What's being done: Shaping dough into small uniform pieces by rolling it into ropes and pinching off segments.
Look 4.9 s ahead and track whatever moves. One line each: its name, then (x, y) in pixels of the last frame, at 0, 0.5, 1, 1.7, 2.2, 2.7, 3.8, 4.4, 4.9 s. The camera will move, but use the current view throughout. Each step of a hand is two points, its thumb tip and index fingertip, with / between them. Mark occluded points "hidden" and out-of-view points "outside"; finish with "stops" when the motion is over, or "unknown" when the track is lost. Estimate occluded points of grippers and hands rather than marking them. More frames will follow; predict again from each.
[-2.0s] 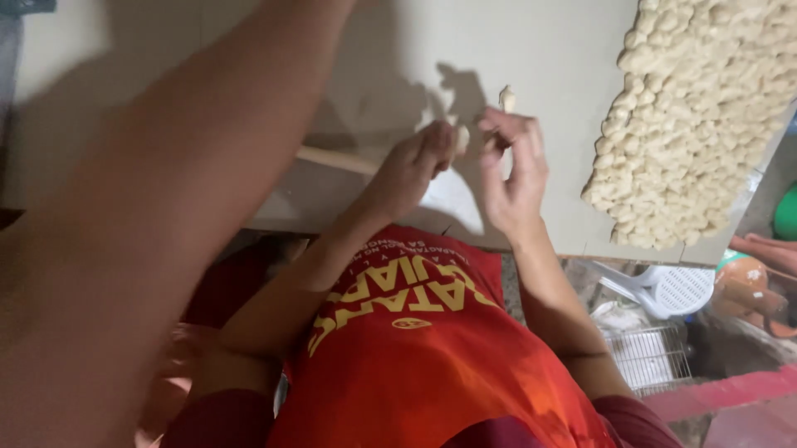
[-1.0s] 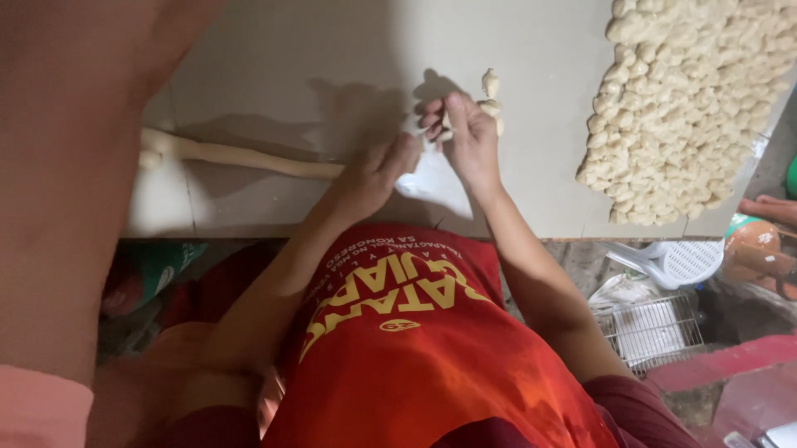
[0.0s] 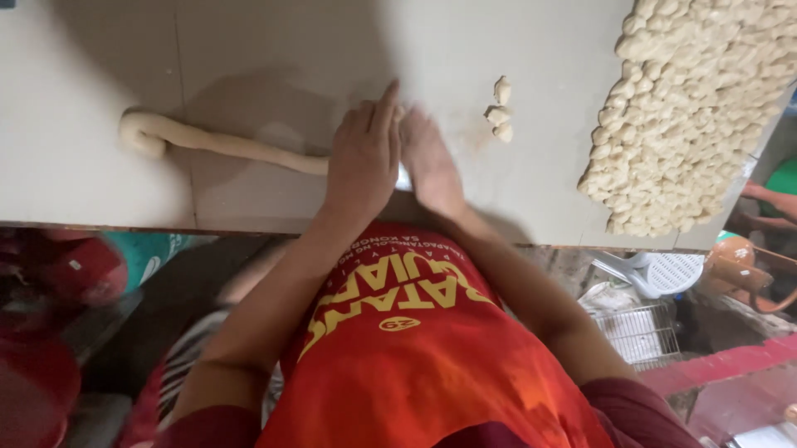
long dough rope: (255, 149) (264, 147) (270, 157) (256, 146) (259, 149) (265, 154) (241, 154) (240, 144) (241, 153)
small dough piece: hidden hidden hidden (435, 182) (507, 163) stops
small dough piece: hidden hidden hidden hidden hidden (440, 156) (433, 67) stops
small dough piece: hidden hidden hidden hidden hidden hidden (415, 132) (432, 84) (431, 89)
left hand: (397, 122)/(398, 88) (421, 133)/(408, 116) (435, 161)/(452, 165) (391, 141)/(401, 88) (415, 138)/(402, 122) (417, 152)/(425, 174) (385, 134)/(409, 130) (375, 130)/(369, 118) (385, 144)/(393, 169)
right hand: (410, 149)/(417, 116) (484, 150)/(504, 123) (437, 136)/(441, 144) (433, 193)/(427, 191) (479, 150)/(531, 127) (411, 149)/(415, 141) (392, 115)/(398, 133) (419, 103)/(436, 91) (388, 116)/(392, 128)

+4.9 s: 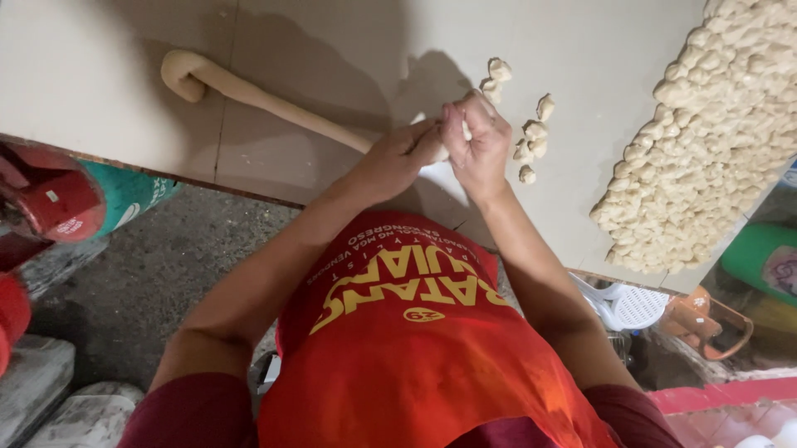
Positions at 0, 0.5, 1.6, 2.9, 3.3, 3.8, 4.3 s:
long dough rope: (293, 113) (279, 111) (281, 110) (268, 97) (291, 95) (299, 98) (324, 109)
small dough piece: (466, 129) hidden (477, 114) (477, 114) hidden hidden hidden
left hand: (445, 134)/(440, 160) (413, 135)/(421, 70) (413, 130)/(418, 122) (361, 89)/(361, 127) (408, 102)/(413, 124) (398, 113)/(395, 132) (419, 140)/(433, 108)
right hand: (446, 107)/(445, 120) (471, 141)/(463, 139) (415, 123)/(421, 120) (442, 149)/(434, 161) (488, 72)/(529, 55) (649, 94)/(686, 98) (562, 106)/(578, 98)

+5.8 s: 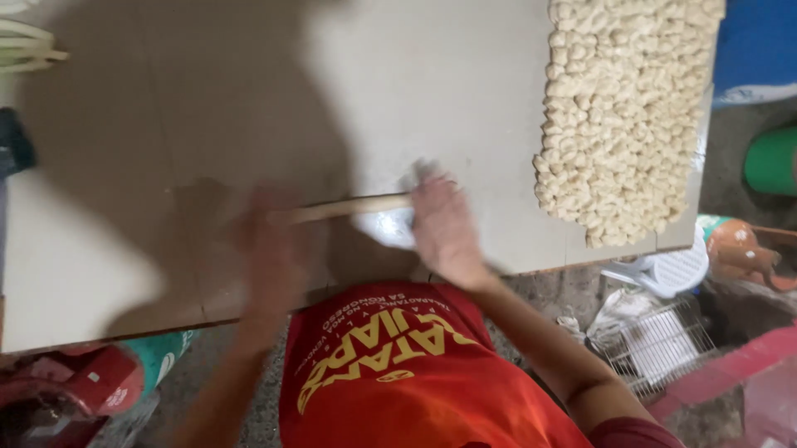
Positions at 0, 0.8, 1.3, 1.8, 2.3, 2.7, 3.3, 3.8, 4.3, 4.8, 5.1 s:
long dough rope: (349, 207) (342, 229) (330, 238) (315, 242) (313, 239) (311, 241) (305, 238) (304, 243) (314, 251) (313, 241) (308, 241)
small dough ball: hidden hidden (455, 213) (443, 204) (442, 171) (441, 146) stops
small dough ball: hidden hidden hidden hidden hidden (417, 196) (448, 176) (472, 160) stops
small dough ball: hidden hidden hidden hidden hidden hidden hidden (404, 191) (423, 202) (428, 198) (430, 196)
left hand: (308, 230)/(293, 197) (345, 239)/(300, 204) (442, 219)/(442, 228) (412, 219)/(430, 226) (392, 197)/(383, 183) (397, 197)/(407, 213) (384, 209)/(380, 158) (384, 199)/(390, 206) (401, 218)/(396, 241) (381, 210)/(370, 164) (382, 201)/(374, 196)
right hand: (395, 239)/(394, 209) (448, 236)/(466, 201) (446, 218)/(443, 199) (419, 186)/(425, 196) (446, 182)/(437, 169) (399, 197)/(399, 193) (404, 211)/(398, 200) (399, 198)/(399, 173) (402, 193)/(404, 200) (420, 203)/(412, 193) (415, 200)/(416, 187)

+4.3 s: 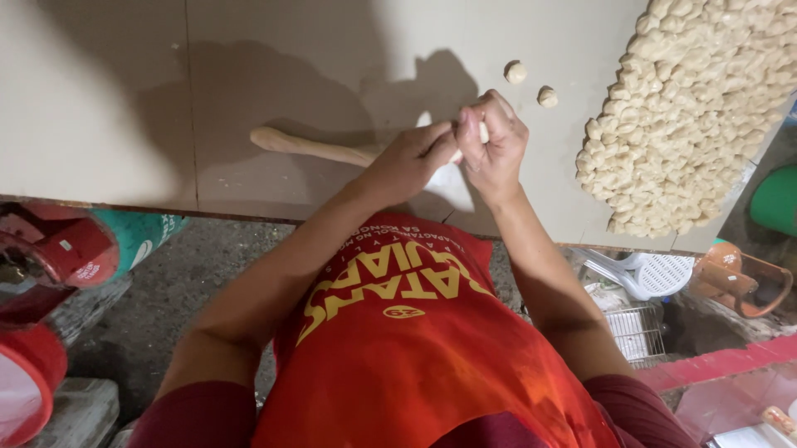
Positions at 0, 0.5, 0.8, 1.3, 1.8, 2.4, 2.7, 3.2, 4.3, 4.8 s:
long dough rope: (349, 156) (346, 146) (339, 144) (351, 155) (343, 135) (339, 155) (348, 160) (329, 143) (416, 66) (408, 124)
small dough ball: (482, 131) (489, 127) (494, 126) (502, 122) stops
small dough ball: hidden hidden hidden (468, 126) (479, 134) (493, 143) stops
small dough ball: hidden hidden hidden hidden hidden (445, 128) (449, 69) hidden (471, 60) (471, 60)
left hand: (460, 140)/(445, 166) (428, 130)/(437, 68) (432, 120)/(424, 111) (444, 145)/(434, 165) (417, 130)/(425, 78) (421, 118)/(428, 143) (430, 141)/(439, 146) (409, 101)/(396, 96) (404, 94)/(414, 50) (410, 98)/(424, 117)
right hand: (463, 113)/(460, 123) (482, 128)/(476, 116) (476, 124)/(484, 108) (444, 101)/(449, 126) (465, 140)/(453, 141) (419, 116)/(422, 119) (423, 67)/(444, 76) (466, 74)/(458, 61) (476, 106)/(480, 112) (413, 93)/(415, 98)

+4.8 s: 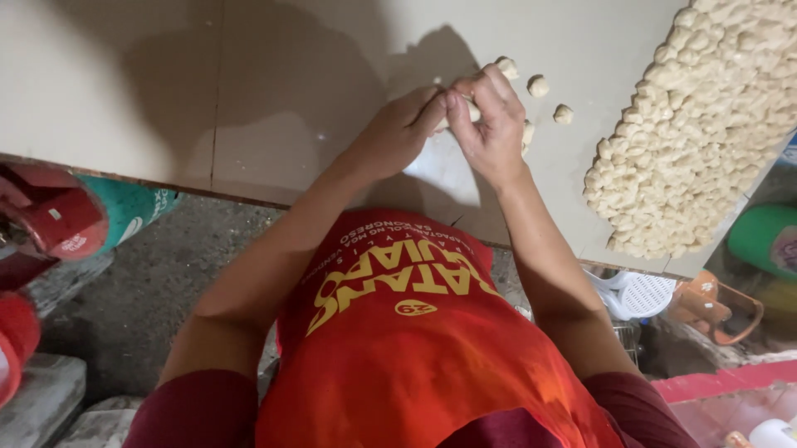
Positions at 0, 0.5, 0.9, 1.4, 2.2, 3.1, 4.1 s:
long dough rope: (442, 122) (461, 144) (338, 123) (422, 135) (377, 91) hidden hidden
small dough ball: (472, 111) (495, 117) hidden hidden hidden (489, 119) (489, 119)
small dough ball: hidden hidden hidden (444, 119) hidden (461, 13) (461, 13)
small dough ball: hidden hidden hidden hidden hidden (435, 57) (454, 61)
left hand: (450, 97)/(456, 117) (462, 125)/(455, 150) (406, 119)/(400, 67) (424, 118)/(435, 120) (382, 114)/(370, 66) (404, 137)/(400, 143) (398, 146)/(407, 174)
right hand: (453, 92)/(452, 97) (469, 79)/(478, 116) (434, 128)/(425, 124) (428, 110)/(424, 104) (448, 112)/(433, 107) (400, 76)/(407, 65) (411, 99)/(420, 115)

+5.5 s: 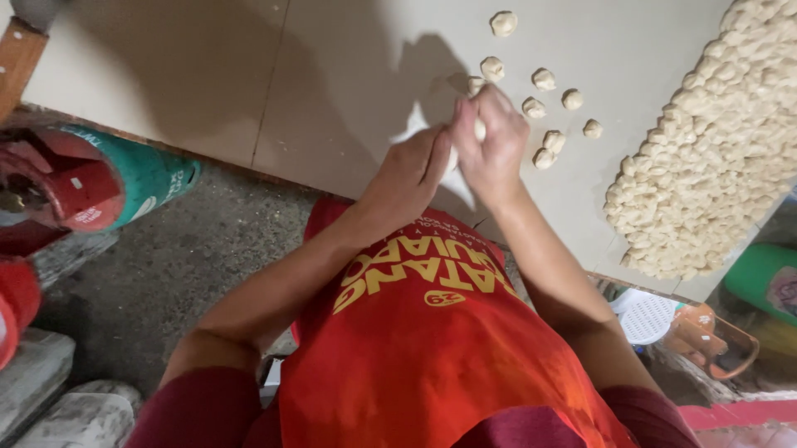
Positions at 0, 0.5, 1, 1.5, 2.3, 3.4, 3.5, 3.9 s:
long dough rope: hidden (386, 119) (444, 137) hidden hidden hidden hidden hidden
left hand: (451, 147)/(455, 166) (401, 129)/(387, 106) (436, 128)/(446, 143) (420, 173)/(416, 176) (404, 112)/(410, 75) (539, 64)/(550, 44) (571, 63)/(578, 43) (685, 25)/outside
right hand: (456, 103)/(462, 119) (451, 124)/(440, 114) (434, 140)/(439, 113) (430, 93)/(439, 91) (457, 97)/(469, 68) (559, 131)/(558, 119) (596, 131)/(603, 118) (682, 84)/(703, 55)

